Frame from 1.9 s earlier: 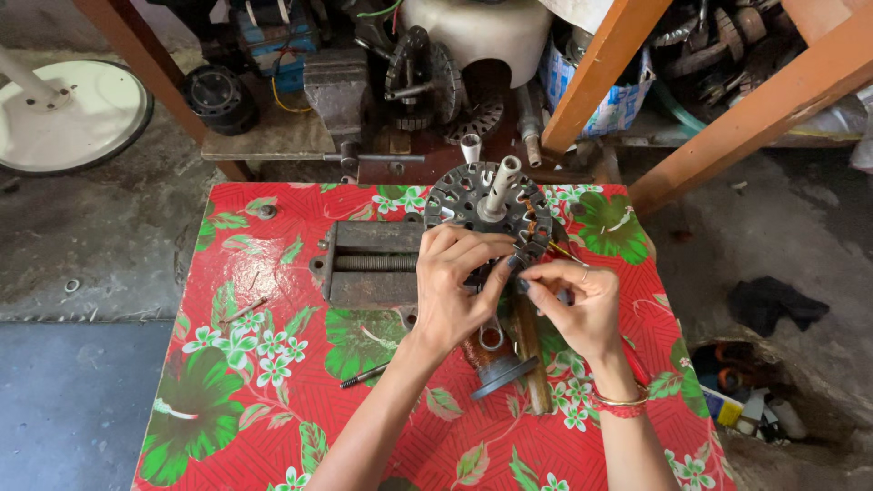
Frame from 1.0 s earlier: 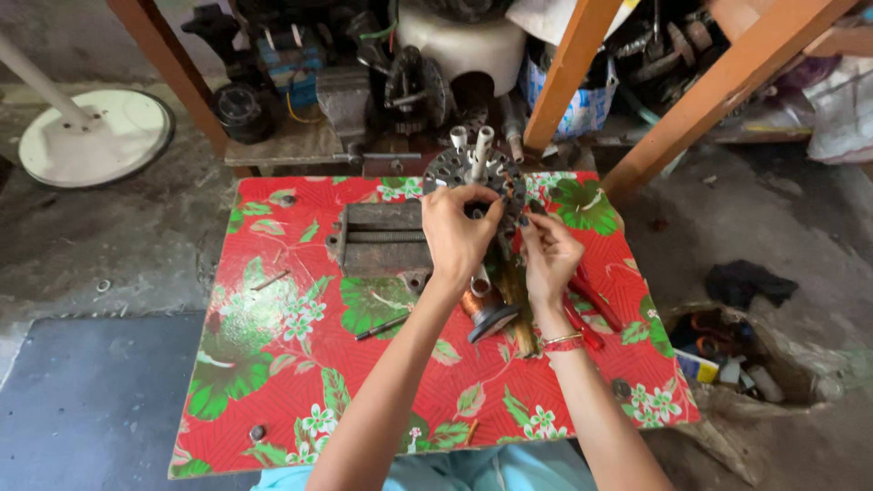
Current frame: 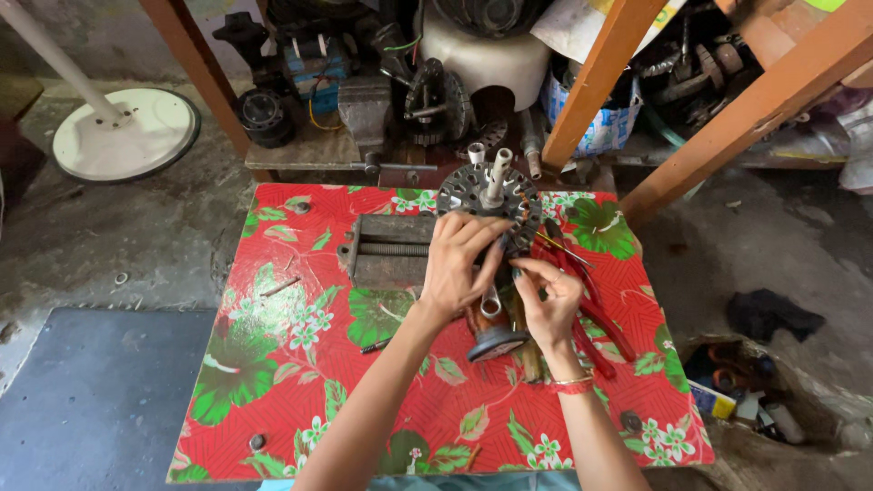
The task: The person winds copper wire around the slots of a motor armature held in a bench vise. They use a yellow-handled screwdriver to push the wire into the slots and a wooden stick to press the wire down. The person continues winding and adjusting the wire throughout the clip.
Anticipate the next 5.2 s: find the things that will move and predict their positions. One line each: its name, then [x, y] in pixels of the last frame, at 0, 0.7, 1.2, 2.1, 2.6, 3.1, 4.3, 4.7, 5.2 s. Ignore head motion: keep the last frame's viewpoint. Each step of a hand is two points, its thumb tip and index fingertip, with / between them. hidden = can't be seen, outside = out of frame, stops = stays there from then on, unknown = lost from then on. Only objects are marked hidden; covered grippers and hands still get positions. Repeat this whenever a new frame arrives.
yellow-handled screwdriver: [552, 243] [552, 243] [554, 258] [683, 259] [672, 259] [681, 284] [564, 273] [565, 306] [565, 306]
thin copper wire strand: [511, 259] [532, 267] hidden hidden hidden hidden hidden hidden [561, 270]
left hand: [501, 245]/[507, 223] [518, 260]/[520, 243] [511, 277]/[518, 252] [513, 299]/[521, 261] [512, 300]/[520, 263] [507, 307]/[529, 272] stops
right hand: [519, 275]/[516, 262] [562, 278]/[550, 267] [575, 272]/[569, 264] [597, 272]/[593, 266] [588, 276]/[584, 271] [599, 287]/[593, 283] [565, 285]/[571, 267] [553, 285]/[559, 266] [564, 272]/[569, 266]

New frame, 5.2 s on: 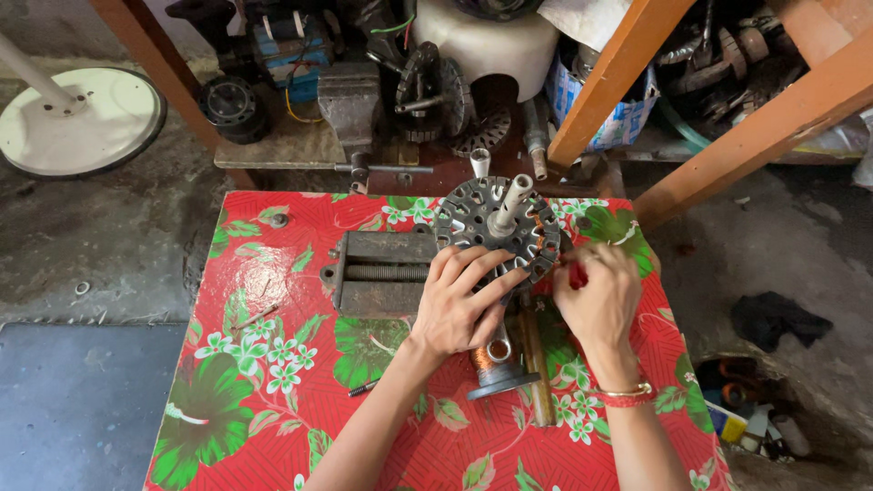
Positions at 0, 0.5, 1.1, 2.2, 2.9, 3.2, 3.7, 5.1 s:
thin copper wire strand: [559, 265] [535, 286] [551, 278] [523, 312] [537, 271] [543, 247] [531, 257] [541, 264]
left hand: [501, 306]/[522, 270] [504, 303]/[523, 267] [503, 306]/[523, 269] [501, 305]/[519, 269] [504, 306]/[522, 268] [505, 303]/[510, 261] [492, 246]/[485, 189] [527, 276]/[498, 221]
right hand: [563, 267]/[568, 261] [525, 294]/[534, 287] [564, 283]/[554, 295] [533, 321]/[526, 329] [547, 278]/[545, 299] [552, 251]/[544, 275] [542, 266]/[530, 276] [553, 263]/[543, 268]

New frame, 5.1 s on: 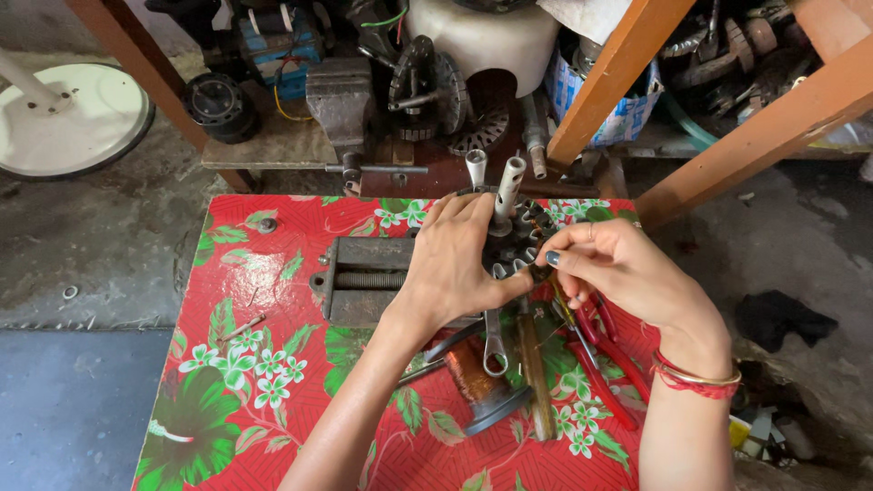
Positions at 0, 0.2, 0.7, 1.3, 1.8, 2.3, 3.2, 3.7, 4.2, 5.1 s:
thin copper wire strand: [540, 262] [535, 277] [547, 282] [531, 305] [532, 263] [534, 253] [551, 277] [549, 283] [539, 294] [526, 314]
left hand: [526, 275]/[496, 219] [524, 279]/[494, 216] [500, 255]/[493, 218] [492, 246]/[495, 216] [489, 246]/[492, 218] [524, 276]/[501, 218] [521, 271]/[500, 223] [523, 267]/[498, 225] [508, 250]/[503, 220] [521, 266]/[503, 225]
right hand: [553, 261]/[542, 266] [550, 286]/[543, 289] [554, 287]/[554, 288] [543, 311]/[540, 300] [542, 270]/[540, 266] [550, 261]/[550, 255] [561, 284]/[561, 281] [560, 287]/[560, 288] [544, 279]/[531, 281] [539, 320]/[535, 316]

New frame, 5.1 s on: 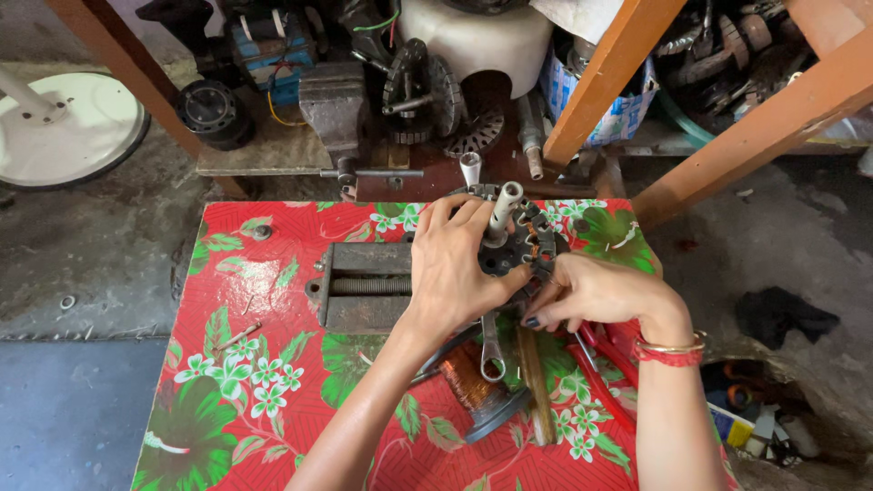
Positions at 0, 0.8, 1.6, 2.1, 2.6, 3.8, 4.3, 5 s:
thin copper wire strand: [525, 315] [538, 296] [548, 256] [558, 261] [550, 275] [538, 300] [519, 318] [541, 277]
right hand: [538, 321]/[534, 317] [547, 304]/[540, 309] [567, 256]/[544, 272] [570, 264]/[560, 265] [564, 277]/[564, 285] [546, 305]/[547, 313] [532, 321]/[518, 315] [551, 278]/[541, 291]

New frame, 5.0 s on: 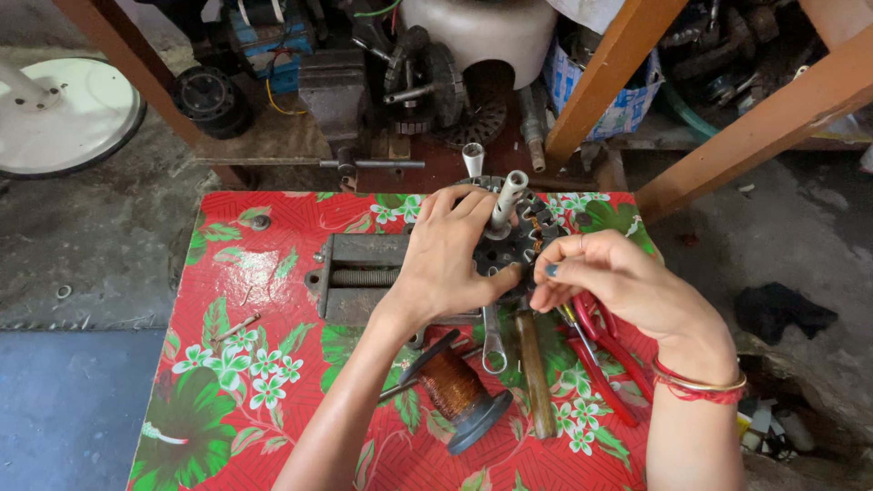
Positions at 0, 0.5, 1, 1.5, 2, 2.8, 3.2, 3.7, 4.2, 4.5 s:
thin copper wire strand: [542, 270] [549, 259] [551, 274] [551, 280] [534, 299] [521, 317] [539, 284] [537, 266] [557, 269] [552, 276]
right hand: [552, 271]/[541, 284] [566, 263]/[552, 259] [566, 278]/[562, 280] [560, 279]/[557, 286] [531, 297]/[529, 285] [530, 326]/[527, 320] [548, 287]/[542, 295] [556, 264]/[524, 261] [576, 267]/[574, 261] [563, 274]/[568, 273]

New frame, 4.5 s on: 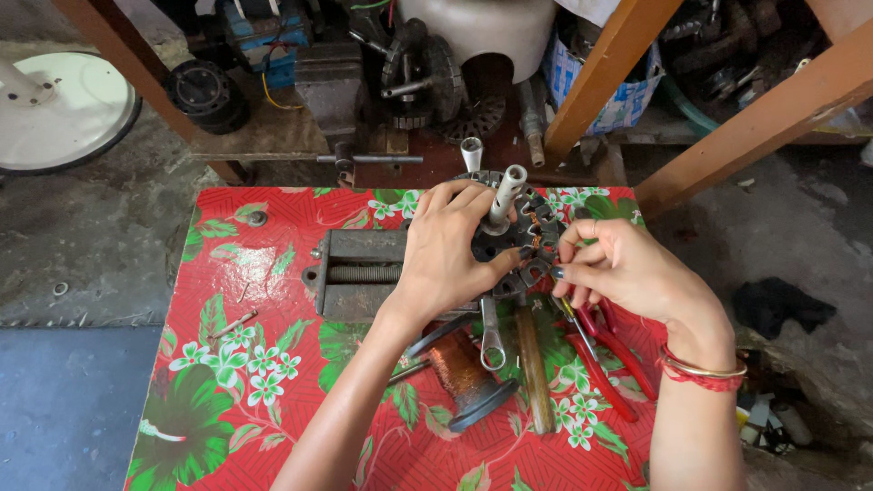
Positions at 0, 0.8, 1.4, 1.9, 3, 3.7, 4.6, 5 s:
thin copper wire strand: [551, 271] [522, 298] [519, 316] [545, 282] [569, 249] [546, 281] [526, 293] [531, 266]
right hand: [562, 270]/[567, 268] [532, 302]/[531, 297] [529, 325]/[518, 320] [557, 293]/[548, 307] [603, 246]/[575, 247] [558, 284]/[560, 296] [537, 302]/[531, 298] [550, 276]/[533, 275]

